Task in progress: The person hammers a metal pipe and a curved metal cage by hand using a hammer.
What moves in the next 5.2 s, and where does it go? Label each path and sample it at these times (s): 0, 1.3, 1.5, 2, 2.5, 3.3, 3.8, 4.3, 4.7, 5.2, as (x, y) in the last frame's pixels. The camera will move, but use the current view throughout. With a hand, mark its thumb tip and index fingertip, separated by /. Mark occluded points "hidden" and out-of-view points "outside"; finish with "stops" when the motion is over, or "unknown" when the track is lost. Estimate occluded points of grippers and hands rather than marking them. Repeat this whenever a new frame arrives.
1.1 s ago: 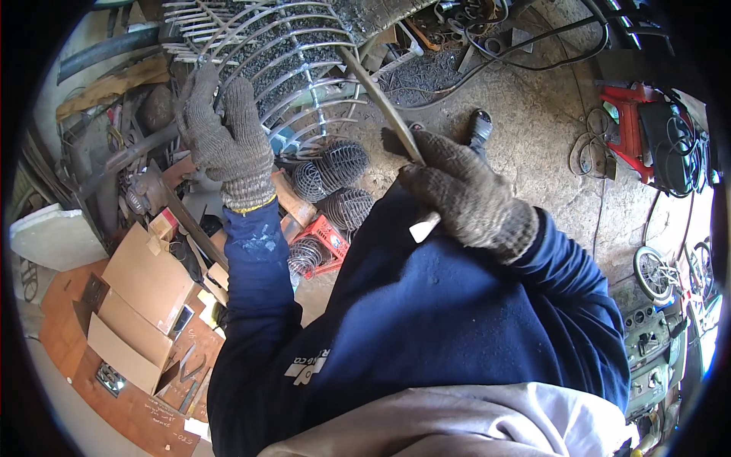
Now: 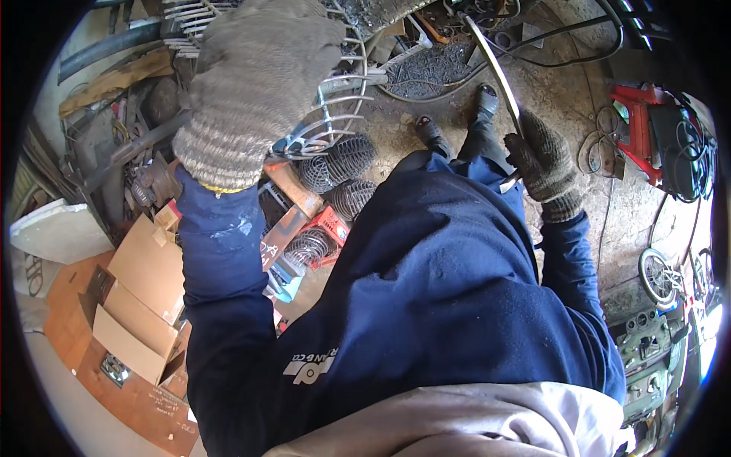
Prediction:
curved metal wire cage: (320, 86) (301, 46) (300, 55) (305, 54) (301, 53) (303, 58) (301, 59) (300, 59) (297, 57) (290, 54)
flat metal bar: (500, 86) (461, 5) outside hidden hidden hidden hidden hidden hidden hidden
metal hammer: hidden outside outside outside outside outside outside (463, 36) (435, 54) (407, 22)
left hand: (332, 54)/(337, 27) (257, 34)/(215, 15) (248, 55)/(213, 43) (249, 55)/(224, 40) (252, 52)/(225, 42) (250, 56)/(225, 42) (257, 52)/(229, 39) (246, 60)/(223, 46) (237, 64)/(217, 50) (233, 67)/(214, 53)
right hand: (510, 138)/(510, 108) (502, 52)/(488, 4) outside outside unknown

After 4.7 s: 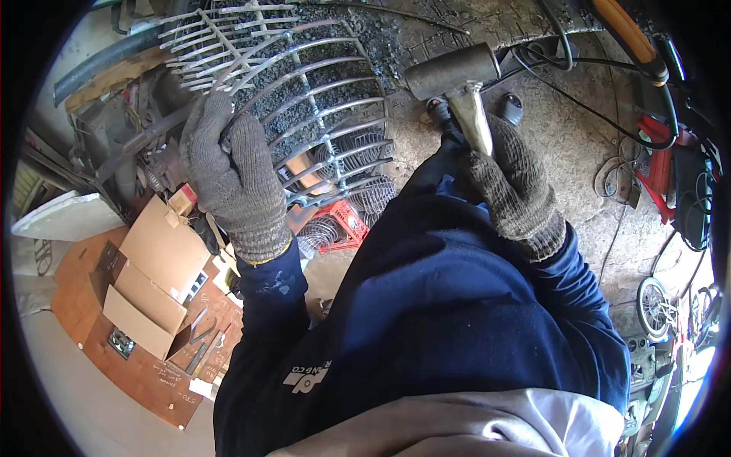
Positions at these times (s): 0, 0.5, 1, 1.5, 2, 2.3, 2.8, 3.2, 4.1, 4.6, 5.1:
curved metal wire cage: (314, 110) (306, 105) (311, 107) (315, 105) (314, 106) (315, 105) (314, 115) (313, 116) (311, 117) (297, 124) (281, 121)
metal hammer: (466, 105) (440, 68) (478, 66) (478, 98) (432, 57) (454, 43) (452, 59) (470, 58) (489, 14) (419, 2) outside
left hand: (247, 118)/(223, 98) (244, 120)/(221, 100) (258, 119)/(226, 96) (258, 123)/(227, 102) (263, 121)/(228, 100) (270, 115)/(237, 90) (274, 105)/(247, 80) unknown
right hand: (471, 162)/(470, 123) (446, 132)/(454, 73) (459, 125)/(466, 69) (461, 149)/(468, 89) (430, 116)/(437, 60) (453, 79)/(421, 76) (435, 92)/(412, 82) (439, 95)/(423, 70) (480, 82)/(482, 37) outside (476, 38)/outside

